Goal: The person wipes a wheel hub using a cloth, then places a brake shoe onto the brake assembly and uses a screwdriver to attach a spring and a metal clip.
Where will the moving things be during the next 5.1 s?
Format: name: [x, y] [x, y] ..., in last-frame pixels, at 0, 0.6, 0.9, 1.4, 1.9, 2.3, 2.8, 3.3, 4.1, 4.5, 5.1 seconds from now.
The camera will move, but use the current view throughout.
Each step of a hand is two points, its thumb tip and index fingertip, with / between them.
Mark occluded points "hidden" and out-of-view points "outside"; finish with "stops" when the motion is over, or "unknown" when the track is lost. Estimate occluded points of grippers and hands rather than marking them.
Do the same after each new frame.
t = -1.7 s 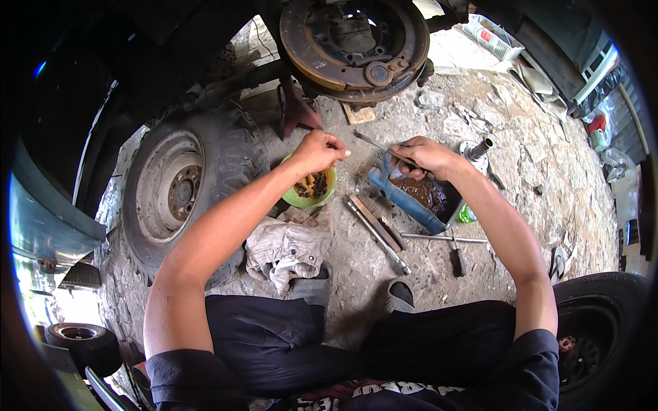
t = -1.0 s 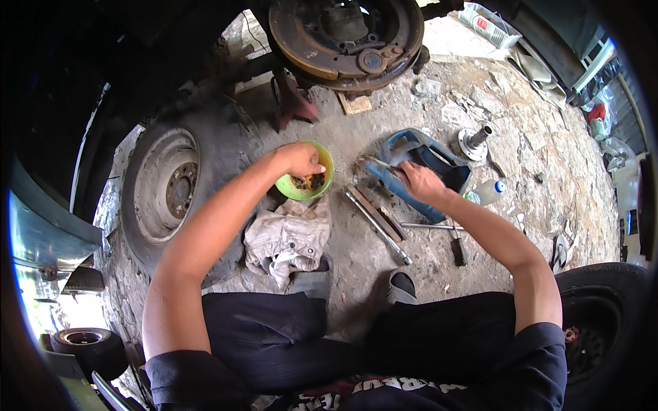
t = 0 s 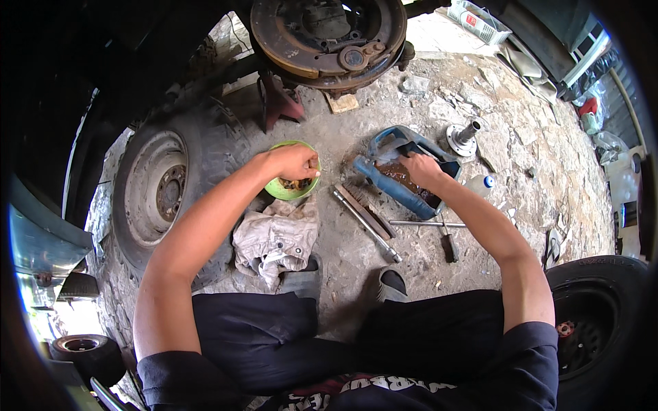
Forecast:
thin metal chisel-like tool: [409, 157] [411, 155] [410, 152] [405, 153] [406, 151] [400, 156] [366, 153] [355, 154] [354, 150] [358, 146] [375, 133]
left hand: [319, 176]/[314, 167] [320, 176]/[315, 167] [321, 178]/[316, 169] [320, 179]/[315, 170] [321, 178]/[315, 170] [321, 179]/[317, 170] [316, 155]/[316, 144] [312, 148]/[310, 145] [311, 149]/[307, 144] [294, 129]/[290, 135] [327, 145]/[329, 141]
right hand: [411, 167]/[402, 151] [412, 165]/[403, 158] [412, 163]/[404, 155] [411, 161]/[399, 151] [405, 162]/[396, 148] [404, 167]/[394, 157] [384, 158]/[376, 153] [371, 157]/[363, 153] [375, 153]/[367, 151] [378, 146]/[369, 147] [375, 119]/[361, 131]

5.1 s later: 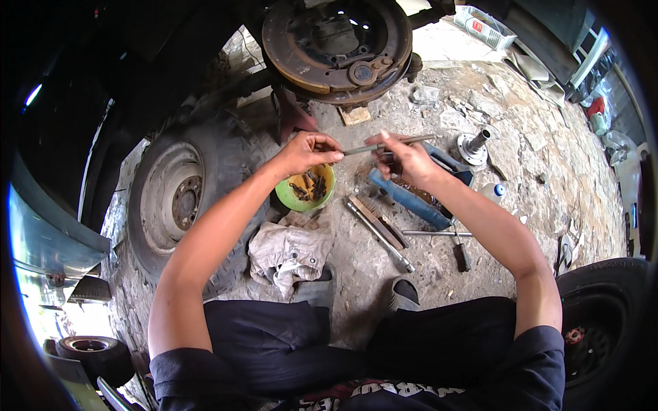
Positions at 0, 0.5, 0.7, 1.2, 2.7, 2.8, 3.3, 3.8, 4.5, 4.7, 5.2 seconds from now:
thin metal chisel-like tool: [385, 145] [420, 99] [398, 99] [413, 93] [396, 131] [425, 107] [417, 118] [418, 118] [438, 103] [442, 100] [431, 115]
left hand: [338, 157]/[340, 153] [312, 74]/[313, 68] [323, 79]/[329, 58] [323, 79]/[331, 61] stops
right hand: [384, 131]/[371, 144] [401, 83]/[395, 96] [378, 90]/[375, 98] [395, 80]/[389, 91] [390, 109]/[389, 100] [404, 98]/[402, 88] [395, 106]/[395, 94] [396, 112]/[396, 96] [409, 88]/[413, 82] [413, 84]/[415, 76] [411, 100]/[411, 92]

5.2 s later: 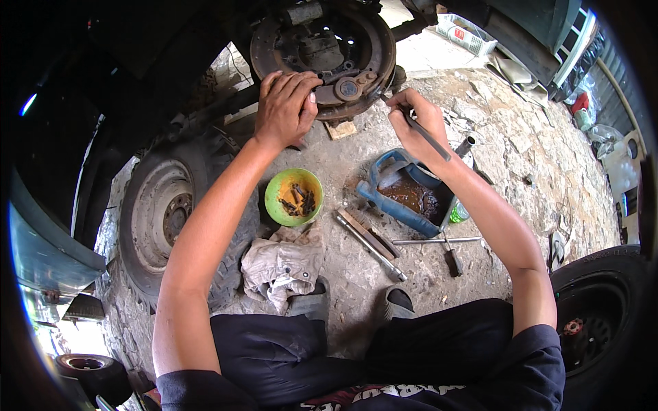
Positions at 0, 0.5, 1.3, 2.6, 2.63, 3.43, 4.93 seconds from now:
thin metal chisel-like tool: [416, 126] [399, 162] [401, 153] [407, 130] [401, 140] [361, 145] [376, 139]
left hand: [310, 96]/[317, 82] [344, 132]/[349, 116] [338, 132]/[340, 124] [320, 100]/[316, 74] [322, 102]/[318, 72] [307, 96]/[320, 70] [278, 78]/[248, 52]
right hand: [396, 112]/[396, 105] [382, 150]/[376, 142] [380, 148]/[373, 141] [392, 114]/[392, 101] [388, 118]/[388, 105] [344, 135]/[348, 126] [350, 129]/[341, 118]

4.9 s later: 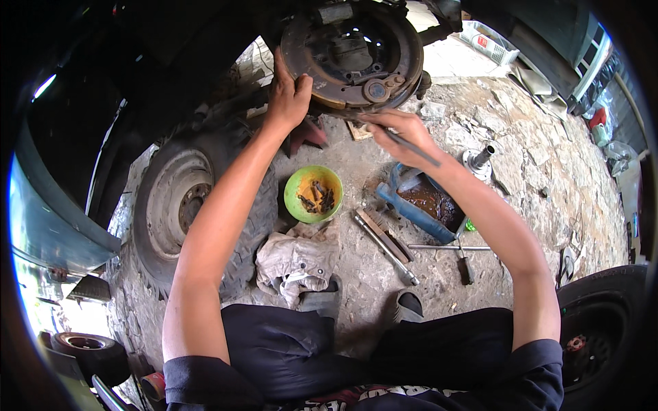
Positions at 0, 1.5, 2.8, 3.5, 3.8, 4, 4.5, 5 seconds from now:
thin metal chisel-like tool: [400, 141] [430, 115] [406, 109] [437, 107] [405, 115] [429, 110] [432, 107] [424, 107]
right hand: [374, 129]/[366, 118] [400, 114]/[388, 109] [385, 109]/[381, 110] [414, 106]/[411, 108] [385, 114]/[382, 115] [406, 109]/[402, 111] [406, 108]/[405, 109] [400, 109]/[399, 110]

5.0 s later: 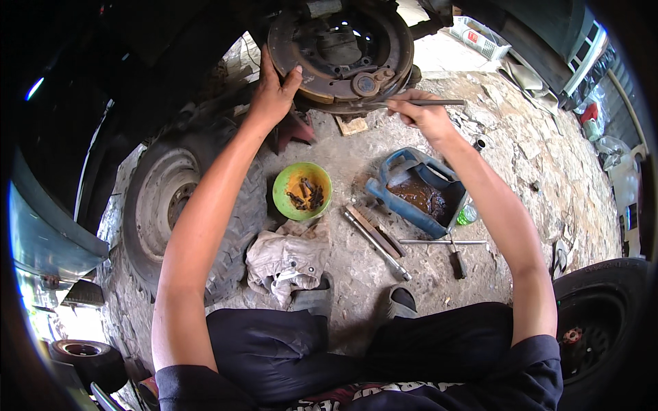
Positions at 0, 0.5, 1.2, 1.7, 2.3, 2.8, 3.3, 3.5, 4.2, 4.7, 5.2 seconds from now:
thin metal chisel-like tool: [413, 102] [410, 102] [426, 102] [422, 101] [417, 110] [417, 108] [418, 104] [398, 115] [411, 105] [394, 111] [397, 110]
right hand: [389, 104]/[387, 105] [382, 106]/[381, 106] [399, 104]/[397, 104] [392, 103]/[389, 101] [389, 104]/[386, 108] [388, 106]/[387, 108] [391, 104]/[388, 106] [369, 112]/[367, 113] [387, 106]/[387, 108] [366, 111]/[366, 112] [373, 107]/[371, 109]

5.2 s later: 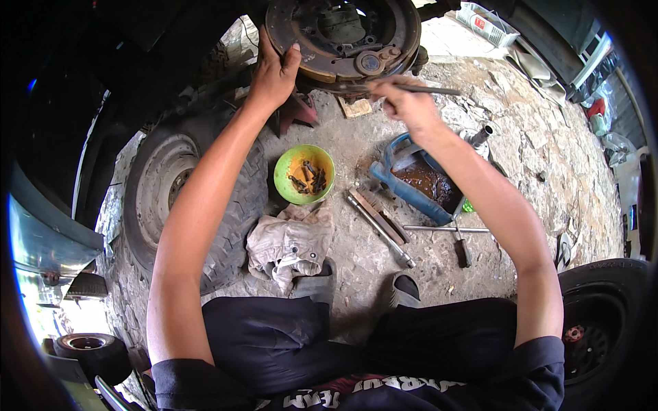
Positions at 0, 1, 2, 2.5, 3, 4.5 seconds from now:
thin metal chisel-like tool: [409, 88] [359, 216] stops
wooden-handled wire brush: [377, 217] [377, 217] [439, 85] [401, 84] [408, 79] [413, 83]
left hand: [301, 47]/[268, 23] [300, 48]/[284, 51] [272, 14]/[275, 30] [276, 13]/[267, 34] stops
right hand: [382, 87]/[381, 89] [378, 235]/[391, 222] [455, 107]/[458, 83] [429, 97]/[421, 70] [427, 93]/[433, 69] [427, 99]/[438, 81]

